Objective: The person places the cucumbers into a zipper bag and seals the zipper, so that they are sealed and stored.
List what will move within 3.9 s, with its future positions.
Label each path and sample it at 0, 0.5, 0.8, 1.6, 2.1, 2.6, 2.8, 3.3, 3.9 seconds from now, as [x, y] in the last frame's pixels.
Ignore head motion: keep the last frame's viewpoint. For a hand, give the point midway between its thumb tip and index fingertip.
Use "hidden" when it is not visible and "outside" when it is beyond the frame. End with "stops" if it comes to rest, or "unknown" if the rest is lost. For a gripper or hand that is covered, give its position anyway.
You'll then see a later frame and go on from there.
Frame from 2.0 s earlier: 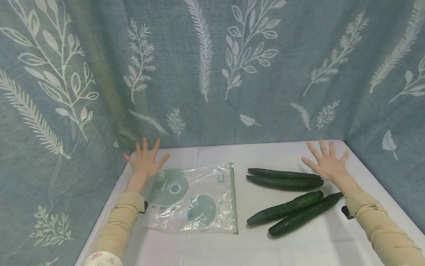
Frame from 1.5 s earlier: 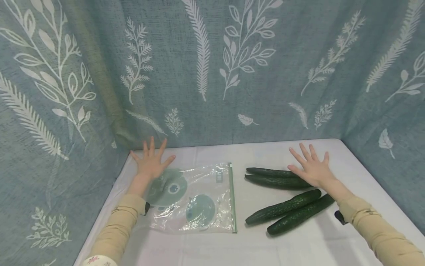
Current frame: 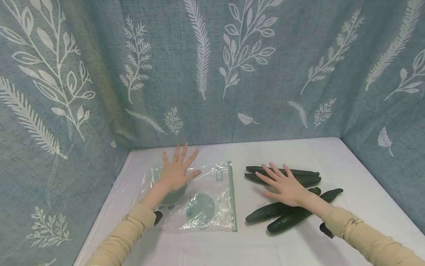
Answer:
left hand: [192, 159] [201, 165] [207, 172] [219, 190] [220, 200] stops
right hand: [250, 181] [243, 190] [239, 196] [230, 207] [228, 210] [222, 214] [219, 216] stops

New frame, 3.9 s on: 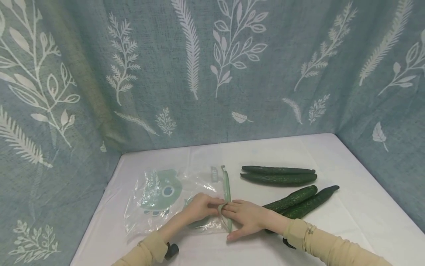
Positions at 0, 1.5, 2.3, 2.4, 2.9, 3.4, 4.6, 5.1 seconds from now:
left hand: [216, 205] [210, 193] [210, 194] stops
right hand: [215, 220] [214, 218] [213, 219] [213, 218] [213, 218] [216, 212] [265, 193] [293, 186]

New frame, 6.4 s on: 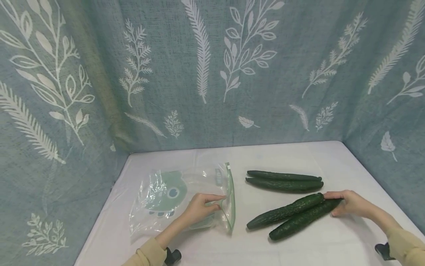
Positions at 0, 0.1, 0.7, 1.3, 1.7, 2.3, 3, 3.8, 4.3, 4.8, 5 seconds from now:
dark green cucumber: [306, 218] [306, 218] [306, 220] [306, 221] [307, 222] [305, 210] [292, 201] [275, 199] [263, 199] [253, 201] [246, 201]
right hand: [314, 205] [314, 205] [314, 207] [318, 209] [322, 210] [322, 202] [307, 196] [288, 195] [277, 195] [267, 195] [262, 195]

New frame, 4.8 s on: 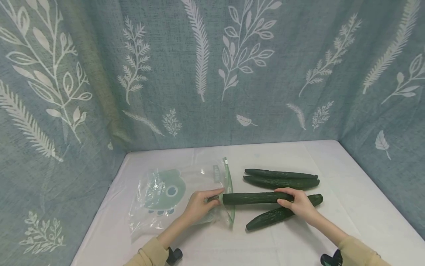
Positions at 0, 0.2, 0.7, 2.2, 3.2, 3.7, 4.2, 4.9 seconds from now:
dark green cucumber: [251, 198] [245, 199] [230, 200] [197, 203] [188, 209] stops
right hand: [265, 193] [260, 193] [246, 194] [216, 195] [206, 202] stops

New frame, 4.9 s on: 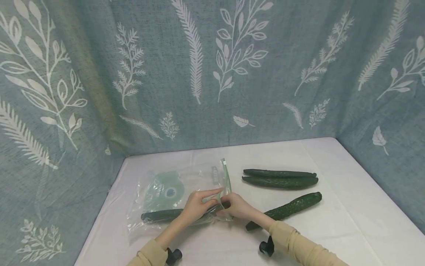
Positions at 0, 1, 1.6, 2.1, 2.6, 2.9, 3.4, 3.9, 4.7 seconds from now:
right hand: [206, 206] [217, 202] [227, 200] [236, 201] [249, 199] [259, 197] [277, 192] [289, 192] [291, 200]

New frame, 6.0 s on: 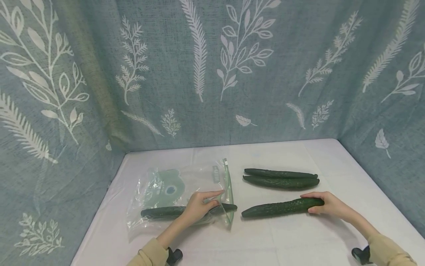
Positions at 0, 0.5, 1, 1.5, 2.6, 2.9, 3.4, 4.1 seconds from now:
dark green cucumber: [283, 208] [282, 208] [282, 207] [281, 198] [277, 195] [275, 197] [268, 197] [258, 197]
right hand: [292, 202] [291, 203] [292, 203] [292, 195] [288, 193] [285, 194] [278, 194] [269, 194]

